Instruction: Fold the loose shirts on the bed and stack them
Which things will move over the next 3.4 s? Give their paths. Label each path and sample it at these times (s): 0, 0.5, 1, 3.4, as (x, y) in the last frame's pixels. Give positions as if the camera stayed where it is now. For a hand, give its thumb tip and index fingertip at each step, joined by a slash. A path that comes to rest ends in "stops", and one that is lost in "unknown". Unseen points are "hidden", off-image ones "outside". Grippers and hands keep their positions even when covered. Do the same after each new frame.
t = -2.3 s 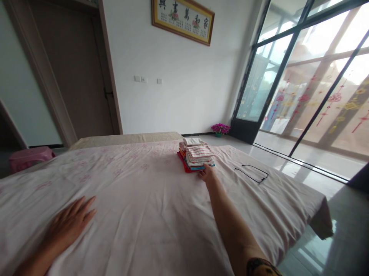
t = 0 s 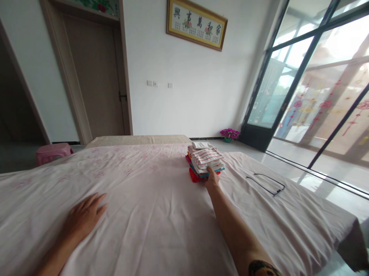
white shirt with red stripes: (206, 158) (163, 150) (136, 160) hidden
white shirt with coral bow: (203, 167) (161, 162) (148, 168) (146, 168)
plain white shirt: hidden (159, 168) (145, 178) (149, 164)
teal and orange striped shirt: (204, 174) (159, 174) (147, 186) (147, 184)
red shirt: (195, 177) (150, 178) (140, 194) (141, 193)
left hand: (104, 206)/(104, 195) (104, 205)/(104, 195) (103, 197)/(101, 185) unknown
right hand: (207, 168)/(210, 167) (166, 164)/(168, 162) (153, 177)/(154, 175) (160, 176)/(156, 169)

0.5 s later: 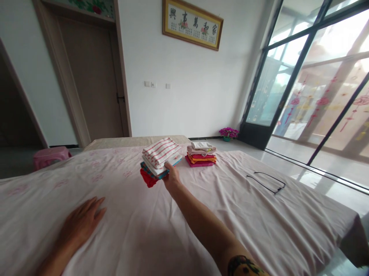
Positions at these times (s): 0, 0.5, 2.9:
white shirt with red stripes: (162, 151) (134, 162) hidden
white shirt with coral bow: (160, 163) (147, 170) (145, 170)
plain white shirt: (158, 169) (144, 180) (147, 166)
teal and orange striped shirt: (159, 175) (146, 188) (146, 186)
red shirt: (149, 179) (139, 196) (141, 195)
left hand: (102, 209)/(102, 199) (101, 200)/(99, 188) unknown
right hand: (165, 165)/(167, 162) (152, 178)/(153, 177) (160, 178)/(155, 171)

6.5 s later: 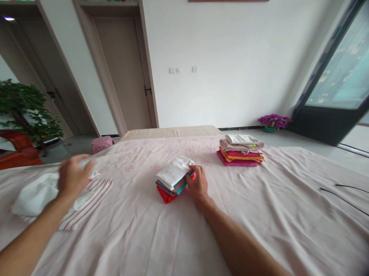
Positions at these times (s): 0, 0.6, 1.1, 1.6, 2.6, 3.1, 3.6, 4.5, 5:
plain white shirt: (175, 172) (172, 162) (173, 169) (153, 169) (160, 164) hidden hidden (58, 190) (58, 190)
teal and orange striped shirt: (174, 187) (174, 187) (174, 187) (174, 187) (174, 187) (174, 187) (174, 187) (152, 173) (150, 186)
left hand: (96, 162)/(94, 159) (149, 162)/(148, 162) (167, 181)/(168, 179) (131, 159)/(126, 154) (143, 150)/(144, 151) unknown
right hand: (190, 175)/(189, 168) (187, 179)/(184, 169) (184, 178)/(180, 172) (184, 178)/(180, 173) (187, 176)/(182, 172) (189, 174)/(184, 168) (195, 172)/(195, 164) (188, 178)/(182, 170) (187, 179)/(180, 174)

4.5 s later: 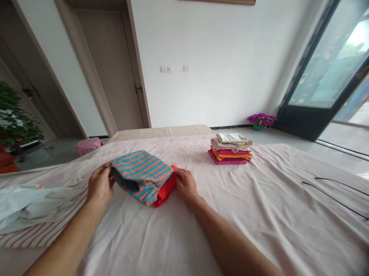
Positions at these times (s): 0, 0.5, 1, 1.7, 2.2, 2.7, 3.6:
teal and orange striped shirt: (141, 176) (139, 190) (128, 191) (132, 186) hidden hidden (74, 196)
red shirt: (165, 190) (165, 190) (165, 190) (165, 190) (165, 190) (165, 190) (160, 181)
left hand: (115, 166)/(113, 162) (132, 196)/(133, 194) (96, 169)/(93, 164) (127, 163)/(126, 165) unknown
right hand: (179, 179)/(173, 171) (178, 180)/(170, 175) (178, 179)/(170, 175) (178, 179)/(171, 176) (182, 179)/(175, 171) (183, 177)/(183, 167) (182, 181)/(181, 167)

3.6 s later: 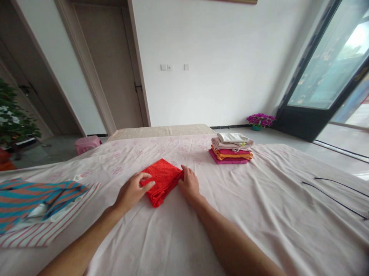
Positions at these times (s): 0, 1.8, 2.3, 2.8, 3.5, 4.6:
red shirt: (161, 180) (106, 180) (83, 190) (46, 206) stops
folded white and beige shirts: (232, 141) (232, 141) (232, 141) (232, 141) (232, 141) (219, 132)
left hand: (150, 183)/(149, 179) (96, 163)/(101, 162) unknown
right hand: (183, 181)/(182, 166) (186, 168)/(182, 168) (182, 170)/(178, 172) (182, 171)/(179, 173) (198, 161)/(202, 151) (224, 138)/(222, 129)

